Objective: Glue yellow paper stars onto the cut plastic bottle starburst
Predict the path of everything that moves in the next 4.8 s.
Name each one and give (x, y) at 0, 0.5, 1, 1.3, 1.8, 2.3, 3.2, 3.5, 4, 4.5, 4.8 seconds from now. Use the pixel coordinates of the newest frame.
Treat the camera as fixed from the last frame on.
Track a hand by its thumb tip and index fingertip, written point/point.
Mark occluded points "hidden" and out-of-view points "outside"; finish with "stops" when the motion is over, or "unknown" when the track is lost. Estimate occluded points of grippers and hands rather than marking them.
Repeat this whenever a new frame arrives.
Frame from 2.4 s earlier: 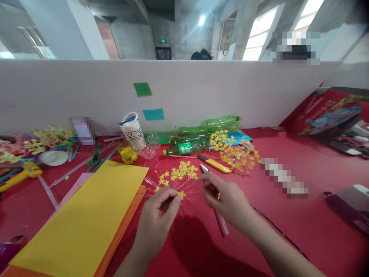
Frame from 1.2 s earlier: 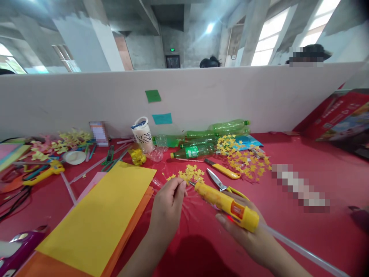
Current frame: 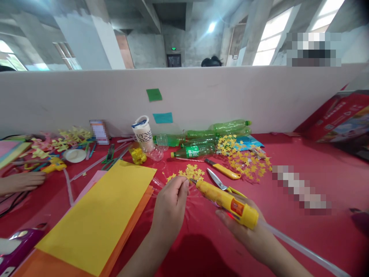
yellow hot glue gun: (227, 203) (226, 201) (225, 194) (224, 191) stops
clear plastic bottle starburst: (187, 203) (187, 203) (187, 203) (187, 203) (168, 194) (172, 196) (175, 195) stops
yellow paper star: hidden hidden (186, 188) (191, 195) (191, 189) (187, 193) (182, 197) stops
left hand: (187, 183)/(190, 191) (185, 184)/(189, 184) (185, 187)/(189, 198) (190, 196)/(191, 209) (169, 194)/(170, 195) (175, 195)/(176, 194) (177, 199)/(181, 198) stops
right hand: (217, 208)/(220, 219) (219, 203)/(224, 208) unknown

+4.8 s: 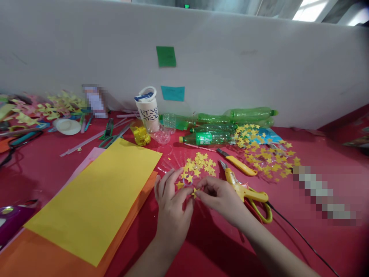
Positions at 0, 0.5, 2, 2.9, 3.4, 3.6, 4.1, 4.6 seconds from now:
clear plastic bottle starburst: (189, 191) (188, 191) (195, 189) (200, 191) (200, 190) (201, 190) (203, 189) (198, 189)
yellow paper star: (194, 193) (194, 195) (195, 185) (195, 185) (195, 188) (195, 188) (198, 187) (197, 183)
left hand: (188, 194)/(194, 193) (188, 194)/(195, 193) (185, 193)/(186, 192) (197, 197)/(204, 192) (197, 198)/(203, 196) (197, 197)/(203, 194) (198, 197)/(205, 195) (195, 202)/(201, 195)
right hand: (198, 193)/(196, 193) (197, 193)/(198, 196) (214, 194)/(209, 194) (214, 198)/(211, 201) (211, 197)/(206, 195) (211, 198)/(206, 196) (213, 198)/(208, 203) (213, 198)/(208, 191)

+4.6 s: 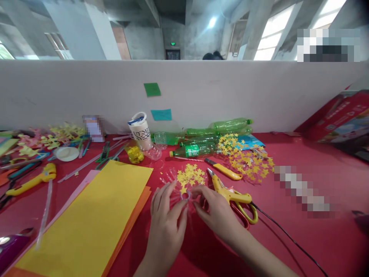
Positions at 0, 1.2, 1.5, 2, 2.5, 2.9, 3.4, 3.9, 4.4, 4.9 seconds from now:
left hand: (182, 208)/(187, 201) (157, 192)/(153, 192) (163, 195)/(162, 189) (184, 208)/(183, 193) (185, 203)/(187, 197) (183, 201)/(184, 195) (183, 204)/(181, 192) (180, 202)/(177, 192) (184, 208)/(182, 195) (180, 203)/(177, 196)
right hand: (198, 203)/(192, 196) (190, 199)/(188, 199) (190, 197)/(189, 198) (192, 199)/(188, 201) (191, 205)/(187, 208) (189, 205)/(184, 207) (190, 203)/(186, 207) (191, 208)/(187, 208) (188, 203)/(186, 207) (188, 205)/(182, 203)

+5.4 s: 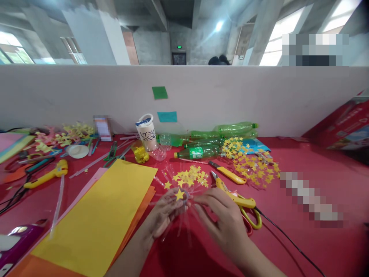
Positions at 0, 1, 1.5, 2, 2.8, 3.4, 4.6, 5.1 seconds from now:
clear plastic bottle starburst: (184, 196) (184, 197) (183, 198) (184, 199) (180, 196) (178, 197) (183, 204) (183, 204)
yellow paper star: (179, 195) (176, 185) (177, 192) (181, 190) (175, 186) (173, 193) (178, 198) (178, 198)
right hand: (198, 207)/(192, 203) (190, 208)/(185, 212) (191, 210)/(185, 207) (192, 206)/(187, 207) (197, 199)/(194, 195) (191, 202)/(188, 203) (195, 172)/(194, 167) (194, 169)/(194, 165)

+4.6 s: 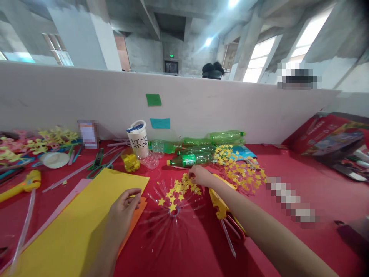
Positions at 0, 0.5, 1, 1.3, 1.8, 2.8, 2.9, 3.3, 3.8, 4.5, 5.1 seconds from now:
yellow hot glue gun: (220, 205) (220, 205) (220, 205) (220, 205) (220, 205) (228, 218) (227, 217) (226, 215) (225, 215) (226, 215) (223, 211)
yellow paper star: hidden hidden (197, 195) (202, 203) (196, 202) hidden hidden hidden hidden hidden hidden
left hand: (142, 193)/(141, 192) (141, 192)/(140, 188) (195, 200)/(195, 205) (204, 207)/(200, 211) (196, 206)/(193, 211) (188, 191)/(189, 193) (188, 190)/(189, 193) (190, 192)/(191, 195) stops
right hand: (189, 180)/(188, 175) (188, 177)/(187, 173) (205, 200)/(199, 205) (213, 205)/(205, 210) (225, 196)/(216, 191) (219, 230)/(220, 231) (219, 227)/(218, 229) (218, 222)/(216, 211) (218, 221)/(218, 226) (219, 223)/(218, 226) (218, 217)/(226, 224)

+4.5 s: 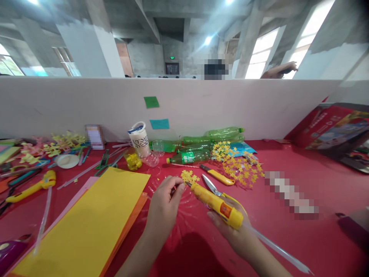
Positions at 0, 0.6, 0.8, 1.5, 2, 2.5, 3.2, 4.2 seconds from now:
yellow hot glue gun: (217, 205) (214, 202) (215, 193) (213, 199) stops
yellow paper star: hidden hidden (181, 185) (191, 199) (193, 196) (183, 208) (184, 202) (182, 206)
left hand: (183, 184)/(185, 188) (182, 186)/(186, 188) (181, 188)/(181, 191) (189, 202)/(187, 205) (175, 199)/(175, 201) (173, 207)/(173, 201) (173, 206)/(172, 203) (175, 206)/(181, 203)
right hand: (209, 211)/(209, 215) (209, 206)/(216, 213) (221, 201)/(217, 199) (197, 204)/(191, 203) (199, 199)/(196, 203) (186, 208)/(187, 211) (186, 202)/(187, 205) (183, 204)/(187, 206)

